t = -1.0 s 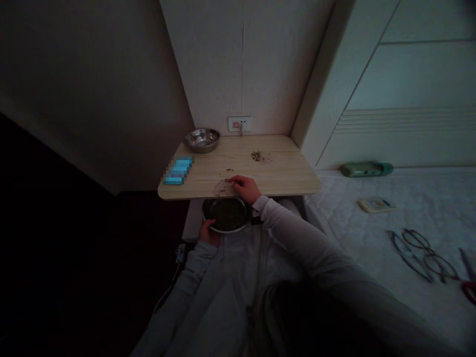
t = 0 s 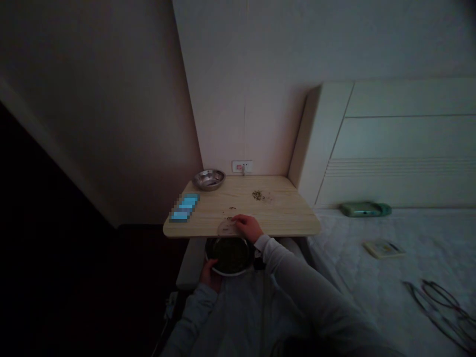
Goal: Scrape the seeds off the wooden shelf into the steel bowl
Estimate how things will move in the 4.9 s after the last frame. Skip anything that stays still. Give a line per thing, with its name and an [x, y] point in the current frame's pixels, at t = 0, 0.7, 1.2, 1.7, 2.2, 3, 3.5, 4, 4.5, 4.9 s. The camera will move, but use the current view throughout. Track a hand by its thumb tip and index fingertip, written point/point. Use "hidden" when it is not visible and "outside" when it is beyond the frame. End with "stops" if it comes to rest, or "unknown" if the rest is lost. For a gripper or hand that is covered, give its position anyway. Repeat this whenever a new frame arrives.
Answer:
clear plastic protractor: [228, 227] [230, 222] [231, 219] [231, 223] [230, 223] [231, 225] [231, 224] [231, 226] [231, 227] [232, 217]
right hand: [232, 220]/[232, 219] [234, 218]/[234, 214] [236, 216]/[235, 213] [235, 218]/[235, 216] [235, 218]/[235, 216] [235, 218]/[235, 219] [240, 221]/[234, 220] [240, 222]/[233, 221] [240, 223]/[233, 222] [244, 216]/[239, 215]

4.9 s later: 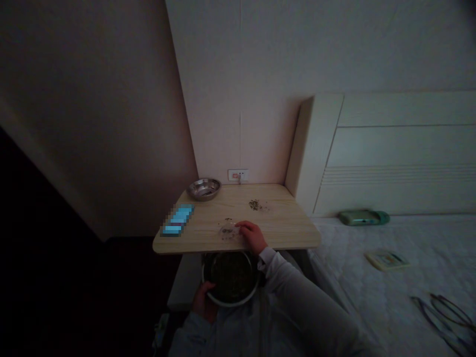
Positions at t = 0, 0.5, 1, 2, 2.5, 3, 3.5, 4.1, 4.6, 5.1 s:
clear plastic protractor: [228, 229] [236, 238] [226, 245] [228, 230] [228, 224] [226, 221] [224, 228] [230, 232] [228, 224] [231, 232]
right hand: [240, 228]/[235, 227] [249, 237]/[242, 234] [239, 253]/[230, 247] [236, 242]/[228, 236] [240, 225]/[235, 222] [235, 220]/[231, 217] [235, 229]/[229, 226] [242, 237]/[236, 232] [239, 227]/[234, 223] [244, 231]/[238, 229]

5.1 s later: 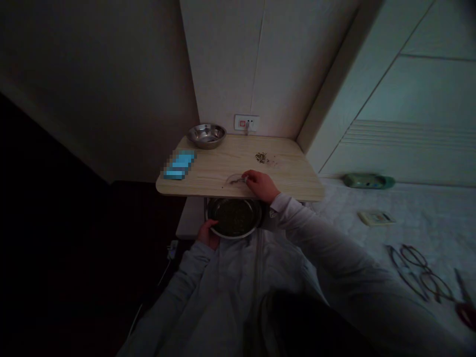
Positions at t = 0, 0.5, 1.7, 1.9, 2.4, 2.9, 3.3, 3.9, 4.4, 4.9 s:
clear plastic protractor: [234, 180] [231, 182] [225, 187] [219, 187] [239, 180] [250, 177] [261, 174] [256, 171] [244, 172] [243, 174]
small scatter of green seeds: [234, 181] [231, 181] [232, 182] [242, 179] [240, 179] [246, 177] [245, 176] [245, 176] [243, 177] [241, 178]
right hand: [247, 180]/[241, 178] [242, 181]/[235, 178] [238, 188]/[233, 184] [228, 190]/[226, 187] [246, 183]/[247, 182] [258, 179]/[257, 179] [268, 172]/[266, 172] [262, 169]/[259, 171] [253, 172]/[251, 172] [253, 173]/[250, 173]

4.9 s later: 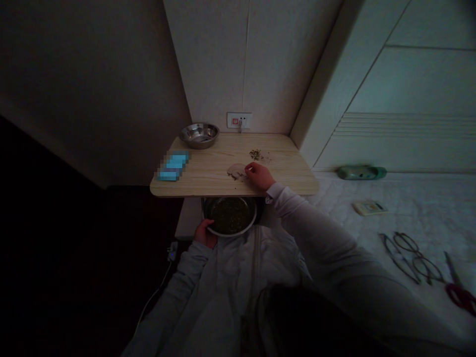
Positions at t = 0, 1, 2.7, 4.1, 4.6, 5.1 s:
clear plastic protractor: [237, 172] [233, 177] [241, 183] [244, 185] [240, 185] [237, 190]
left hand: [215, 221]/[217, 209] [215, 220]/[217, 209] [214, 224]/[213, 219] [215, 224]/[215, 219] unknown
right hand: [247, 171]/[244, 171] [244, 177]/[241, 177] [253, 182]/[250, 181] [255, 185]/[252, 183] [250, 184]/[248, 182] [249, 187]/[245, 186]

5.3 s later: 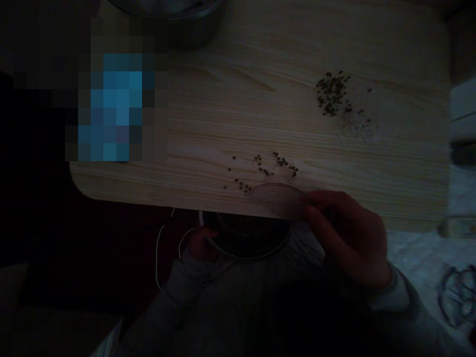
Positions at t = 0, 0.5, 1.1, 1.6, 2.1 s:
right hand: [307, 214]/[301, 204] [306, 213]/[302, 205] [307, 208]/[305, 197] [307, 209]/[304, 199] [304, 208]/[299, 194]

